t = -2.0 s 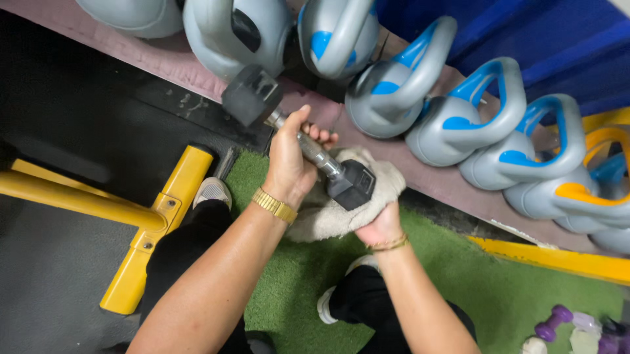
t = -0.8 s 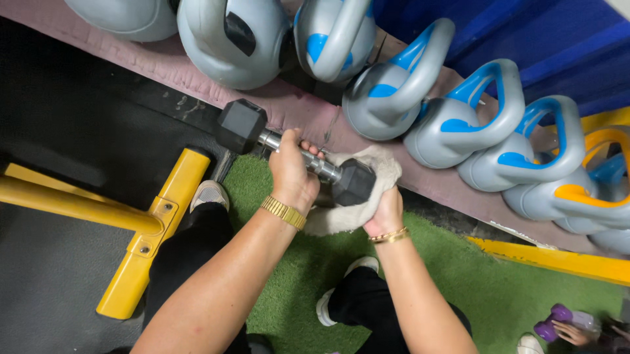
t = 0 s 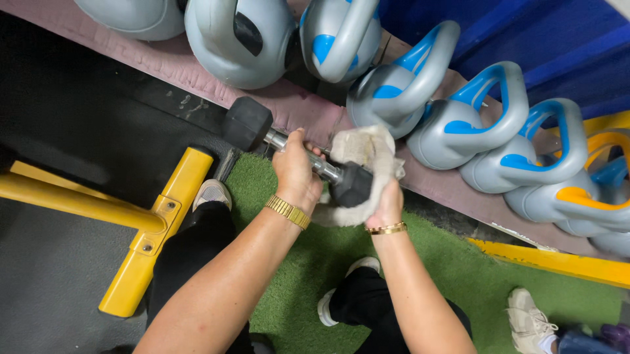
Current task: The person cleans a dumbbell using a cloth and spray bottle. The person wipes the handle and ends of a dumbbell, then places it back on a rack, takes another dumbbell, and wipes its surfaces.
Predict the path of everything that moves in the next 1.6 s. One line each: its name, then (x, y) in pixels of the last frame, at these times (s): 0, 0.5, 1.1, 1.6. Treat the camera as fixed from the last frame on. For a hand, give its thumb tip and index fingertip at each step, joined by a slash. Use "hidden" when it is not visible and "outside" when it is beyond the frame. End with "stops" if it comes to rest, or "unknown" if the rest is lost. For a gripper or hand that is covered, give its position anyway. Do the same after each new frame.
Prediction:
black hex dumbbell with chrome handle: (298, 154) (323, 183) (341, 237) (350, 262)
off-white cleaning cloth: (366, 172) (376, 183) (381, 167) (381, 214)
left hand: (302, 136)/(307, 145) (345, 168)/(338, 174) (367, 236)/(360, 239) (372, 282)/(365, 278)
right hand: (370, 162)/(368, 154) (384, 170)/(368, 165) (393, 170)/(388, 166) (389, 218)/(382, 207)

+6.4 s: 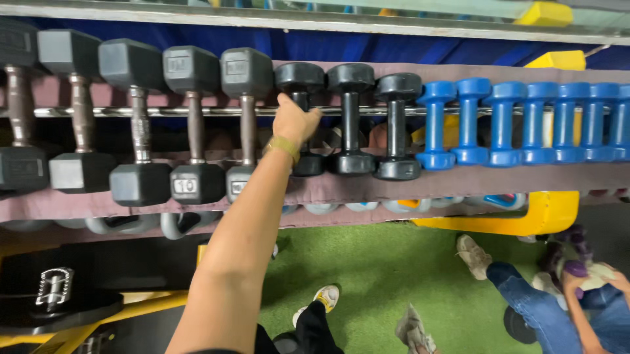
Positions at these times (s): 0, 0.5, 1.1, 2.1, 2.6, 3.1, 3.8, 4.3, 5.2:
off-white cleaning cloth: hidden hidden (421, 218) (363, 181) (382, 313) outside (333, 272) (329, 265) (323, 254)
small black round-ended dumbbell: (301, 120) (298, 114) (302, 116) (305, 121) (326, 145) (348, 289) (308, 258) stops
small black round-ended dumbbell: (350, 119) (350, 119) (350, 119) (364, 155) (389, 301) outside (338, 263) (336, 255) (332, 258)
left hand: (312, 115)/(293, 108) (311, 117)/(303, 117) (313, 118)/(308, 116) (318, 120)/(305, 120) (339, 143)/(330, 141) (357, 297)/(354, 293) (316, 259)/(308, 258) (318, 255)/(316, 253) (318, 264)/(324, 259)

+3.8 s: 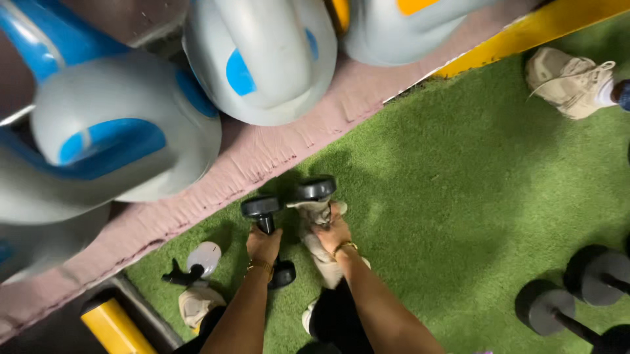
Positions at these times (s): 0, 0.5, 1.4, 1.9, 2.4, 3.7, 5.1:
off-white cleaning cloth: (321, 241) (308, 236) (220, 314) (174, 304) (150, 300) (187, 305) outside
small black round-ended dumbbell: (323, 221) (309, 214) (300, 232) (295, 243) stops
left hand: (282, 236)/(269, 239) (284, 225)/(280, 221) outside/(234, 320) outside/(195, 314) (176, 343)/(171, 299) outside/(198, 304) outside
right hand: (311, 229)/(325, 217) (317, 218)/(321, 202) unknown

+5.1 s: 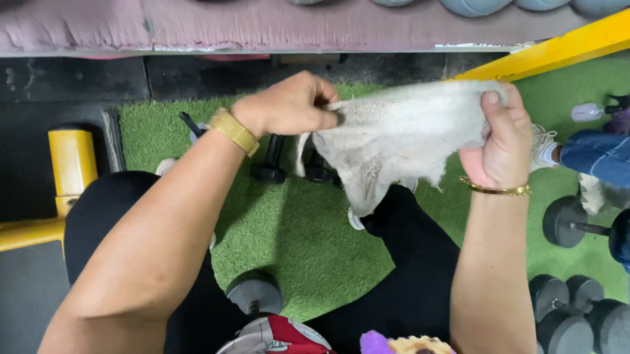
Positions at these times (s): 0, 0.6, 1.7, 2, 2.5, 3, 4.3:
off-white cleaning cloth: (399, 138) (403, 121) (363, 113) (349, 98) (349, 98) (421, 146) (385, 148)
left hand: (346, 126)/(326, 129) (286, 77)/(295, 78) (258, 59)/(259, 62) (239, 38)/(248, 24) (247, 64)/(256, 36) (374, 235)/(402, 242) (351, 103)/(363, 90)
right hand: (490, 103)/(494, 93) (508, 124)/(511, 118) (476, 138)/(491, 93) (455, 140)/(465, 94) (456, 130)/(466, 117) (502, 111)/(516, 100) (450, 135)/(436, 113)

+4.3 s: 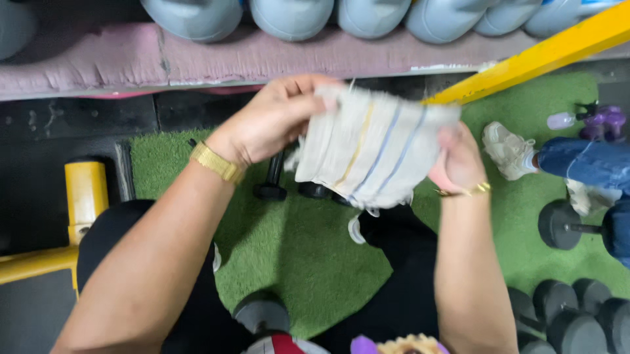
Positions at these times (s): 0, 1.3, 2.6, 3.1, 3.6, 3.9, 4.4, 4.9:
off-white cleaning cloth: (374, 146) (362, 116) (443, 113) (343, 195) (369, 197) (390, 188) (393, 178) (414, 174)
translucent spray bottle with black trigger: (211, 158) (211, 158) (294, 163) (313, 166) (277, 184) (278, 182) (267, 231) (266, 236)
left hand: (342, 104)/(351, 96) (328, 158)/(359, 123) (274, 154)/(282, 153) (319, 156)/(315, 149) (298, 172)/(283, 171) (292, 171)/(276, 172) (285, 223)/(275, 226) (280, 217)/(270, 228)
right hand: (430, 133)/(416, 115) (368, 110)/(365, 112) (478, 109)/(465, 83) (347, 172)/(340, 173) (379, 185)/(371, 183) (391, 175)/(383, 172) (400, 174)/(392, 173) (412, 164)/(436, 175)

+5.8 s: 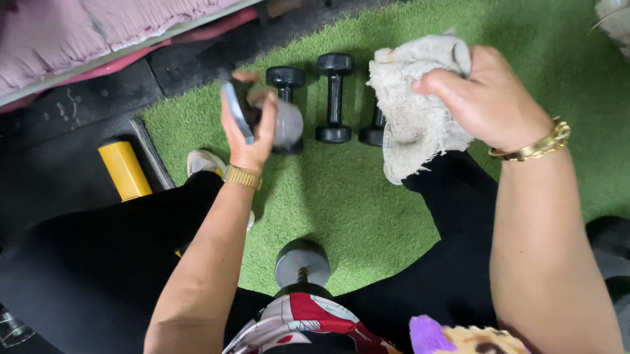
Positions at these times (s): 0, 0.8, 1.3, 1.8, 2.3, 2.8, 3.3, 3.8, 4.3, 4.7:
off-white cleaning cloth: (418, 106) (421, 111) (431, 108) (444, 108) (445, 109) (443, 105) (429, 108) (414, 65) (369, 95) (306, 73)
small black round-ended dumbbell: (285, 108) (285, 108) (285, 108) (285, 108) (285, 108) (285, 108) (285, 108) (285, 108) (291, 124) (303, 133)
translucent spray bottle with black trigger: (271, 118) (294, 198) (325, 189) (326, 184) (328, 132) (329, 122) (227, 113) (220, 123) stops
left hand: (275, 102)/(256, 82) (310, 181)/(304, 188) (346, 169)/(331, 174) (344, 164)/(337, 169) (355, 107)/(328, 103) (349, 95)/(330, 92) (233, 109)/(206, 98) (288, 111)/(253, 97) (303, 123)/(301, 133) (324, 129)/(311, 127)
right hand: (420, 87)/(451, 103) (419, 99)/(459, 112) (432, 100)/(471, 109) (452, 100)/(486, 107) (456, 101)/(473, 120) (457, 102)/(484, 112) (443, 104)/(457, 114) (426, 74)/(433, 46) (387, 98)/(393, 99) (302, 124)/(324, 80)

